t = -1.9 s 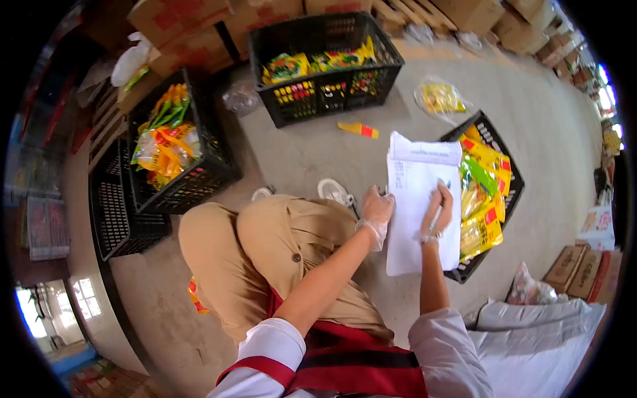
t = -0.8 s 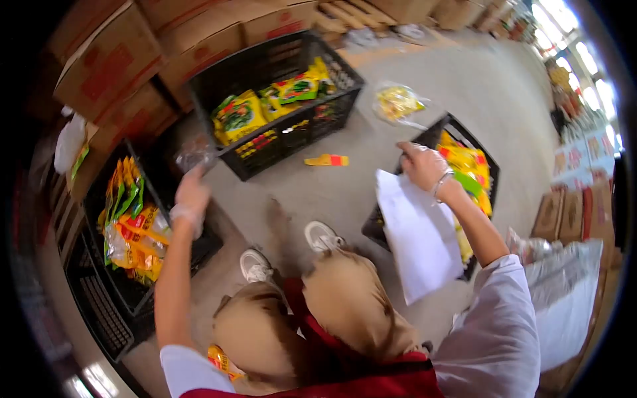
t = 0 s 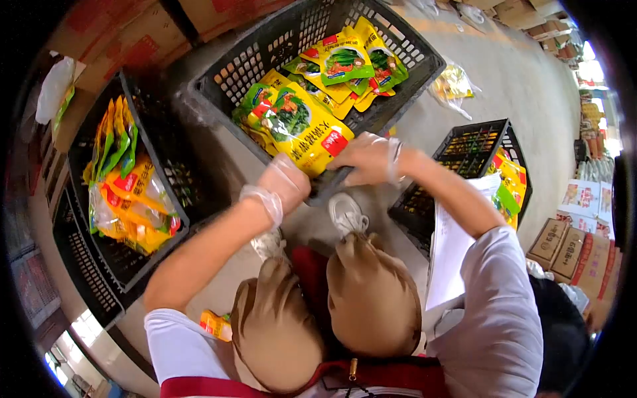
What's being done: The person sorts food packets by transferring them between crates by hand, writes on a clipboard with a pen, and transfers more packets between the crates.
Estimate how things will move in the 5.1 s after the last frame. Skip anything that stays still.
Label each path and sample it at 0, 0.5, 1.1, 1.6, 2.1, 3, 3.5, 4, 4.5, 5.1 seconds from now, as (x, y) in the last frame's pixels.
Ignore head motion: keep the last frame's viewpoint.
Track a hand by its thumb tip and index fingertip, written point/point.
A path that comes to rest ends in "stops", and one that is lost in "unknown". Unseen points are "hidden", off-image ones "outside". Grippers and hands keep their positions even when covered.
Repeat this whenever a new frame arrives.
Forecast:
black plastic crate: (318, 95) (313, 107) stops
yellow-green food packet: (304, 127) (294, 144) (81, 167) (78, 171) hidden hidden hidden hidden hidden hidden
yellow-green food packet: hidden hidden (274, 170) (273, 115) (79, 178) (80, 175) (80, 173) hidden hidden hidden
yellow-green food packet: hidden hidden hidden (289, 150) (289, 150) (137, 147) (127, 212) (145, 238) stops
yellow-green food packet: hidden hidden hidden hidden hidden (273, 150) (276, 122) (86, 184) (121, 190) (121, 190)
yellow-green food packet: hidden hidden hidden hidden hidden hidden hidden (269, 139) (230, 112) (107, 210)
left hand: (292, 184)/(289, 184) (248, 210)/(250, 198) (76, 204)/(79, 175) (126, 188)/(131, 175) (72, 210)/(82, 183) (115, 204)/(128, 179) (119, 241)/(106, 233) (93, 210)/(97, 202) (129, 223)/(124, 215) (110, 220)/(111, 220)
right hand: (348, 175)/(336, 159) (308, 151)/(332, 140) (193, 79)/(214, 83) (283, 129)/(304, 118) (264, 104)/(287, 92) (217, 71)/(220, 80) (296, 119)/(302, 112) (274, 122)/(294, 100) (278, 104)/(267, 98) (297, 132)/(316, 111)

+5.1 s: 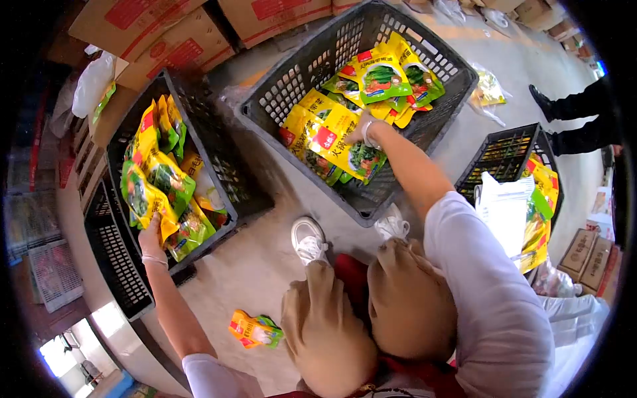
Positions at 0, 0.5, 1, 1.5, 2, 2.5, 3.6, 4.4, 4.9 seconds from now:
yellow-green food packet: (345, 146) (327, 116) (118, 185) (134, 167) (138, 156) (143, 145) hidden hidden hidden
yellow-green food packet: hidden (307, 143) (307, 143) (312, 115) (148, 166) (148, 221) stops
yellow-green food packet: hidden hidden hidden hidden (327, 124) (350, 97) (147, 144) stops
yellow-green food packet: hidden hidden hidden hidden hidden (321, 131) (341, 97) (127, 175) (133, 227)
yellow-green food packet: hidden hidden hidden hidden hidden hidden (329, 142) (330, 140) (300, 94)
left hand: (150, 210)/(151, 211) (247, 187)/(214, 151) (105, 198)/(107, 191) (112, 178)/(100, 180) (140, 197)/(147, 184) (135, 231)/(130, 227) (134, 226)/(129, 213) (119, 178)/(117, 187) (230, 184)/(216, 156)
right hand: (343, 135)/(360, 115) (343, 82)/(350, 86) (301, 97)/(298, 82) (325, 118)/(339, 110) (314, 98)/(328, 96) (353, 100)/(352, 95) (350, 95)/(356, 83) (332, 152)/(357, 118) (302, 94)/(312, 80)

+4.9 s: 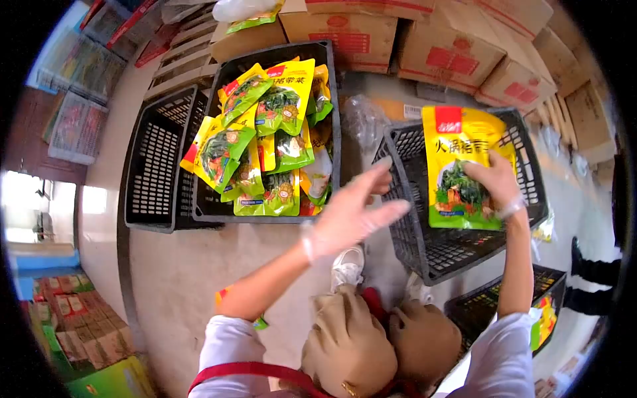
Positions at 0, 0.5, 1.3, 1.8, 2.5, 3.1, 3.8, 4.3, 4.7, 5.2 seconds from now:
white paper notepad: (522, 316) (522, 316) (487, 344) (490, 354) (489, 351) (489, 351) (487, 352) (486, 348) stops
pen: hidden hidden (504, 374) (496, 366) (506, 390) (496, 387) (494, 364) (493, 363) (501, 356) (507, 360)
yellow-green food packet: (466, 167) (241, 72) (251, 79) stops
left hand: (397, 200)/(388, 166) (244, 88)/(237, 78) (459, 211)/(454, 186) (511, 351)/(509, 354) (476, 331)/(474, 336) (468, 326)/(467, 331) (475, 345)/(473, 344) (479, 342)/(474, 346) (469, 339)/(468, 344) (458, 328)/(459, 336)
right hand: (466, 168)/(470, 160) (485, 214)/(477, 197) (516, 367)/(521, 361) (498, 375)/(503, 370) (512, 386)/(512, 379) (498, 382)/(501, 375) (492, 351)/(496, 351) (493, 349)/(494, 350) (501, 349)/(500, 349) (509, 353)/(504, 355)

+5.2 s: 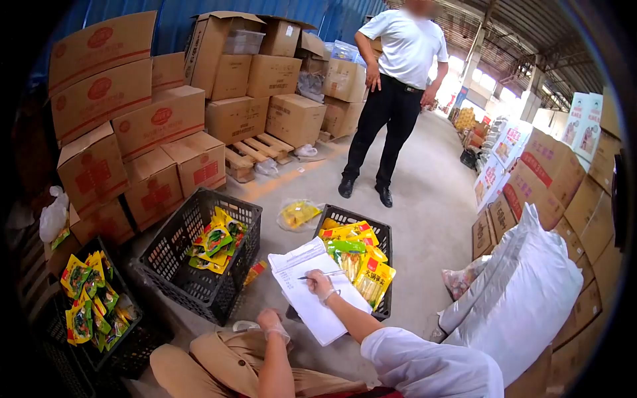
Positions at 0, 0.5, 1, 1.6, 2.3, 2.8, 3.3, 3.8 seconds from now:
left hand: (269, 307)/(276, 310) (271, 309)/(277, 308) (273, 309)/(276, 307) (268, 312)/(271, 310) (281, 332)/(277, 327) (280, 310)/(281, 311) (275, 312)/(279, 311) (273, 311)/(276, 309)

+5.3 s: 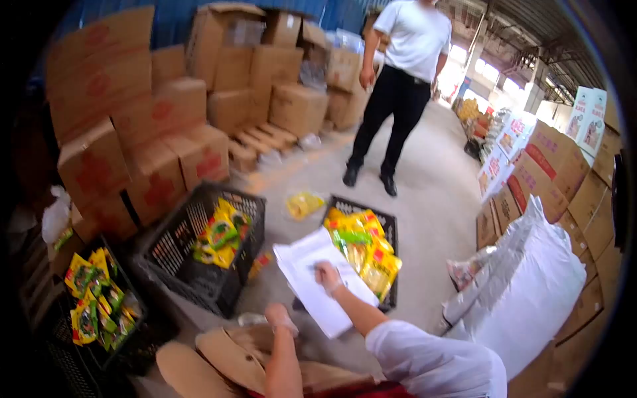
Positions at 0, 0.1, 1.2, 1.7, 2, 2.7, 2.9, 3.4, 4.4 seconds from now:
pen: (326, 266) (327, 266) (329, 266) (328, 266) (329, 266) (330, 266) (330, 266) (329, 265) (431, 151)
left hand: (288, 327)/(282, 321) (272, 301)/(278, 298) (280, 307)/(283, 307) (282, 304)/(281, 305) (280, 302)/(284, 307) (275, 308)/(282, 310) (277, 304)/(281, 308) (279, 305)/(283, 304) (281, 309)/(285, 306)
right hand: (318, 266)/(320, 271) (317, 259)/(318, 265) (319, 263)/(318, 266) (319, 262)/(318, 265) (320, 262)/(317, 264) (320, 263)/(318, 265) (319, 262)/(319, 265) (320, 261)/(318, 263) (394, 146)/(389, 154)

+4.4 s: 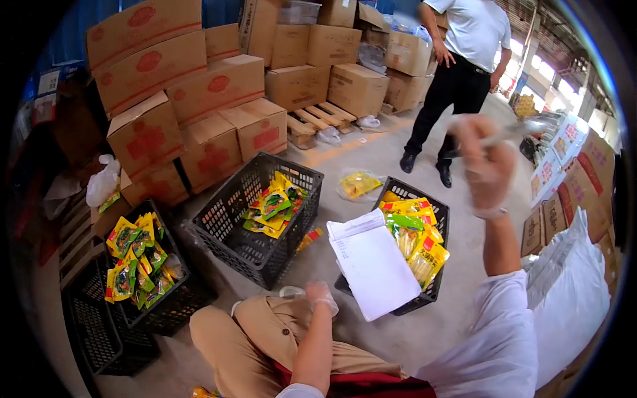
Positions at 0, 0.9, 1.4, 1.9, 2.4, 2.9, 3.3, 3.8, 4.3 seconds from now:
pen: (498, 137) (562, 303) (382, 314) (366, 320) (368, 315) (366, 308) (354, 301) (361, 303) (391, 289)
left hand: (325, 285)/(329, 282) (325, 279)/(323, 280) (324, 276)/(325, 280) (320, 280)/(324, 282) (324, 279)/(327, 277) (335, 276)/(330, 278) (325, 273)/(325, 275) (320, 275)/(324, 275) (129, 234)/(131, 234)
right hand: (463, 127)/(458, 135) (568, 324)/(569, 305) (372, 306)/(371, 295) (352, 307)/(351, 299) (354, 305)/(354, 296) (351, 295)/(349, 288) (338, 288)/(336, 281) (345, 291)/(344, 283) (377, 268)/(375, 260)

